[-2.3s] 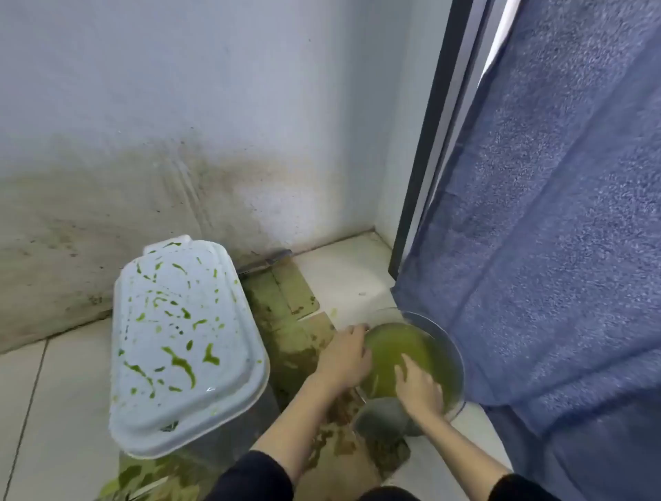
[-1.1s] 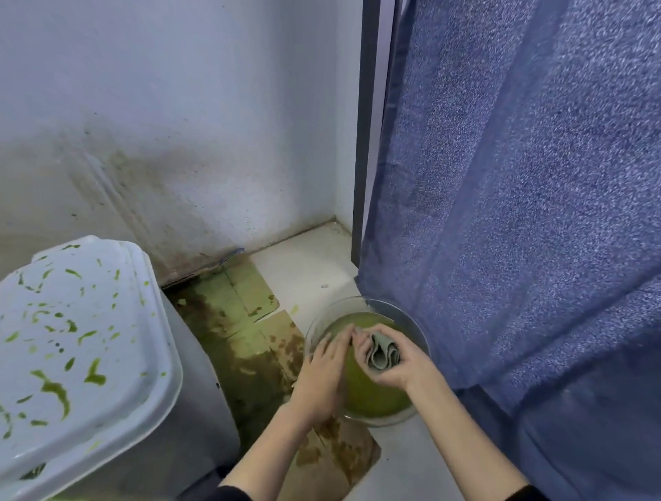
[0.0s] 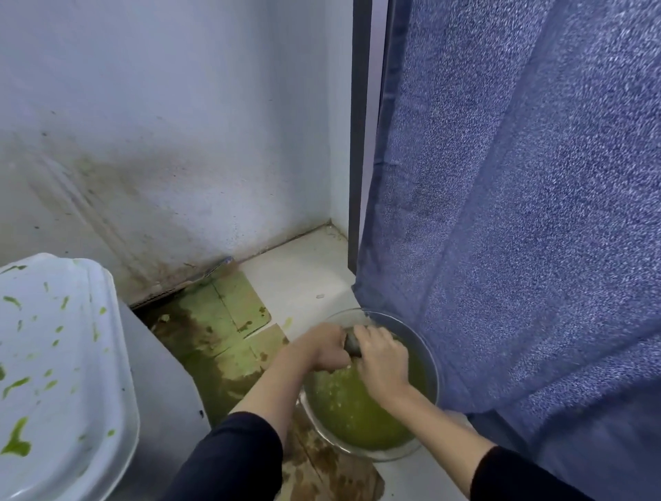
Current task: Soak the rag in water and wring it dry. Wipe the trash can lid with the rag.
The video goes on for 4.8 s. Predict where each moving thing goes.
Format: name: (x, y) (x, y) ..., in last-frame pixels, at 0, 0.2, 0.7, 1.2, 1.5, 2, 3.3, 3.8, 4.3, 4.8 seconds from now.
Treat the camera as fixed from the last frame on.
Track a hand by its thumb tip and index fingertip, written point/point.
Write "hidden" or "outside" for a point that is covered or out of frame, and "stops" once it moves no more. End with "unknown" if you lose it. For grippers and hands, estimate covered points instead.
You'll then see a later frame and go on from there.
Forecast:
gray-green rag: (352, 342) (356, 340) (391, 358) (371, 358) (351, 341) (323, 312) outside outside outside outside
gray pedal trash can with white lid: (77, 393) (77, 393) (77, 393) (77, 393) (77, 393) (77, 393) (119, 394) (122, 393) (54, 434) (30, 446)
left hand: (335, 355)/(338, 360) (352, 350)/(357, 313) (370, 320)/(382, 318) (364, 380)/(359, 380) (347, 357)/(338, 329) (325, 287)/(326, 279) outside outside outside outside
right hand: (356, 369)/(359, 339) (342, 360)/(346, 347) (339, 363)/(367, 360) (383, 356)/(378, 348) (365, 349)/(368, 335) (322, 306)/(315, 298) outside (59, 357)/(35, 311) outside outside

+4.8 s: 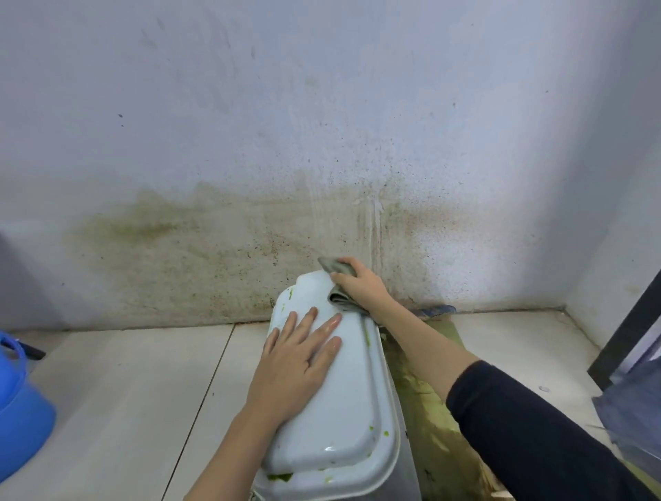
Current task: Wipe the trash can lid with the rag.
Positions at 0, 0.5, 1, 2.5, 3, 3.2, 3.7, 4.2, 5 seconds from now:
gray-green rag: (342, 285) (347, 333) (355, 325) (363, 303) (355, 313) (359, 294) (347, 305) (353, 301) (411, 295)
gray pedal trash can with white lid: (334, 398) (320, 397) (329, 402) (376, 395) (384, 392) (385, 387) (383, 388) (382, 392) (453, 387)
left hand: (338, 339)/(344, 311) (324, 337)/(332, 313) (328, 339)/(335, 311) (297, 300)/(314, 292) (382, 294)/(358, 282) (381, 281)/(355, 261) (358, 283)/(340, 267) (363, 288)/(346, 262) (417, 287)/(383, 262)
right hand: (332, 273)/(334, 261) (340, 323)/(341, 292) (350, 313)/(355, 287) (339, 304)/(346, 279) (419, 296)/(403, 299) (393, 298)/(391, 284) (391, 308)/(390, 281) (400, 307)/(403, 277) (442, 299)/(449, 284)

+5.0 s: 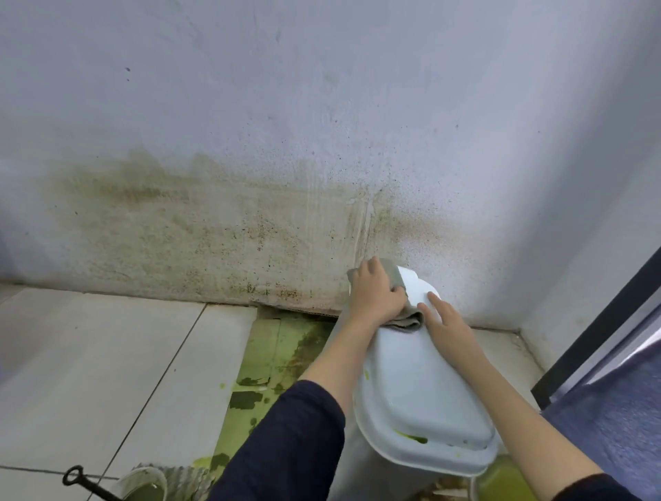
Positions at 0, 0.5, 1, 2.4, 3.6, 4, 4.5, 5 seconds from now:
gray-green rag: (393, 295) (388, 338) (396, 363) (398, 282) (396, 289) (356, 300) (351, 353) (344, 288)
gray pedal trash can with white lid: (413, 389) (396, 391) (405, 391) (409, 393) (416, 393) (391, 387) (396, 389) (387, 384)
left hand: (400, 288)/(371, 261) (419, 324)/(374, 285) (396, 339)/(378, 294) (404, 269)/(401, 250) (398, 272)/(396, 278) (346, 281)/(358, 263) (358, 312)/(368, 297) (355, 263)/(377, 265)
right hand: (420, 303)/(427, 291) (414, 301)/(421, 288) (425, 303)/(426, 293) (424, 309)/(429, 293) (434, 311)/(438, 295) (409, 304)/(415, 289) (419, 308)/(425, 291) (399, 302)/(411, 286)

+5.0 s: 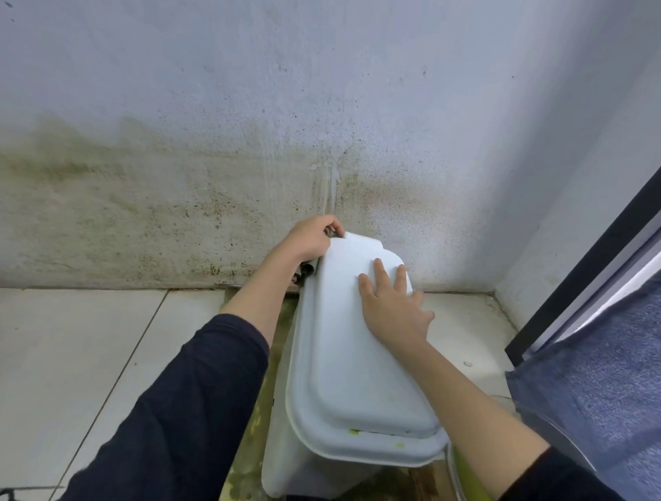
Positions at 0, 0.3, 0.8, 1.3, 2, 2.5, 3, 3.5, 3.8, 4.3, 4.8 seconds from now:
gray-green rag: (307, 263) (295, 275) (288, 323) (305, 353) (310, 351) (284, 391) (283, 376) (339, 389) (384, 404) (398, 429) (306, 409)
gray pedal trash can with white lid: (356, 364) (318, 369) (306, 377) (305, 380) (303, 388) (304, 382) (301, 369) (346, 367) (366, 366) (350, 370) (302, 367)
left hand: (317, 235)/(343, 236) (279, 275)/(304, 239) (311, 321)/(304, 286) (311, 321)/(295, 279) (302, 288)/(302, 282) (237, 329)/(262, 315) (260, 294)/(272, 294) (310, 292)/(320, 278) (358, 304)/(359, 279) (324, 304)/(332, 279) (249, 311)/(258, 295)
right hand: (366, 275)/(379, 257) (329, 275)/(346, 256) (352, 273)/(351, 265) (375, 286)/(346, 291) (361, 278)/(365, 286) (239, 400)/(283, 310) (243, 396)/(274, 304) (306, 405)/(327, 314) (358, 405)/(383, 335) (377, 433)/(385, 360) (278, 437)/(280, 351)

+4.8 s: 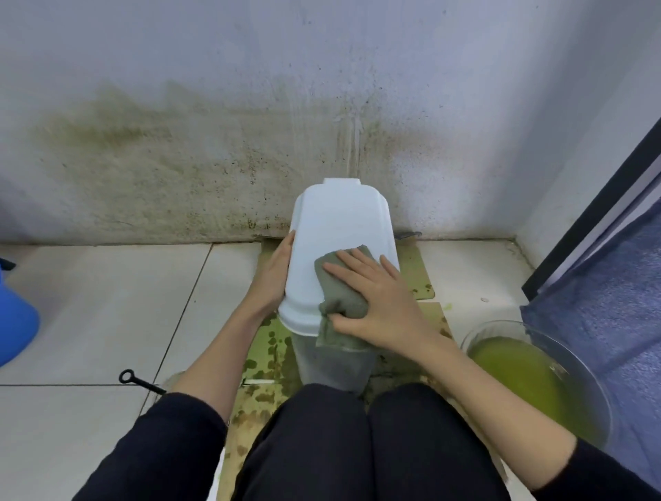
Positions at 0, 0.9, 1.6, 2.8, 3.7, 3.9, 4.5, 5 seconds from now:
gray-green rag: (344, 297) (357, 298) (375, 296) (355, 288) (388, 302) (334, 291) (356, 299) (313, 279)
gray pedal trash can with white lid: (338, 279) (332, 282) (333, 283) (336, 288) (337, 288) (340, 290) (328, 287) (285, 292)
left hand: (295, 233)/(299, 225) (282, 236)/(294, 238) (313, 249)/(318, 230) (313, 250)/(317, 229) (324, 247)/(321, 232) (307, 238)/(316, 229) (309, 250)/(301, 229) (312, 235)/(302, 213)
right hand: (325, 314)/(322, 258) (350, 300)/(343, 255) (352, 310)/(354, 252) (335, 277)/(366, 256) (382, 278)/(399, 248) (309, 289)/(330, 254) (353, 263)/(370, 233) (320, 236)/(322, 228)

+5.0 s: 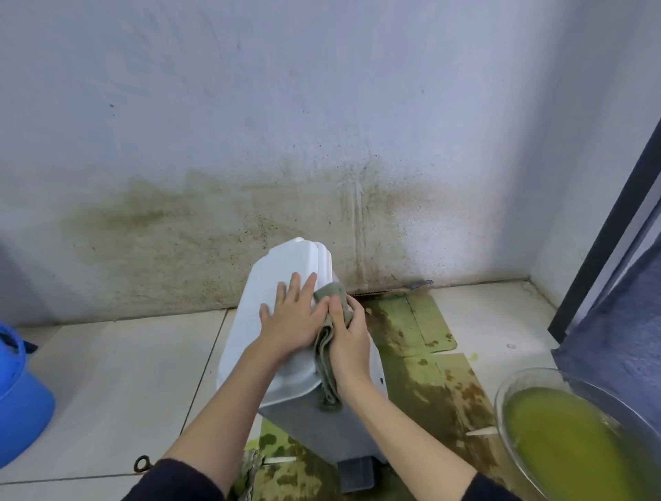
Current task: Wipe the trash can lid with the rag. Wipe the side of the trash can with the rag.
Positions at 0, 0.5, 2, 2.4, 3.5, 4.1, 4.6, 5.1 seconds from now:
gray-green rag: (329, 341) (303, 298) (336, 331) (302, 340) (351, 406) (300, 393) (339, 392) (377, 427)
gray pedal trash can with white lid: (303, 356) (282, 347) (296, 347) (295, 347) (304, 350) (296, 350) stops
left hand: (325, 296)/(313, 276) (307, 280)/(298, 261) (286, 297)/(290, 270) (290, 298)/(292, 272) (304, 294)/(302, 270) (296, 294)/(293, 271) stops
right hand: (333, 298)/(335, 289) (304, 263)/(315, 255) (343, 306)/(333, 312) (302, 312)/(301, 293) (356, 377)/(356, 358) (304, 367)/(306, 342) (352, 358)/(342, 351) (383, 397)/(386, 393)

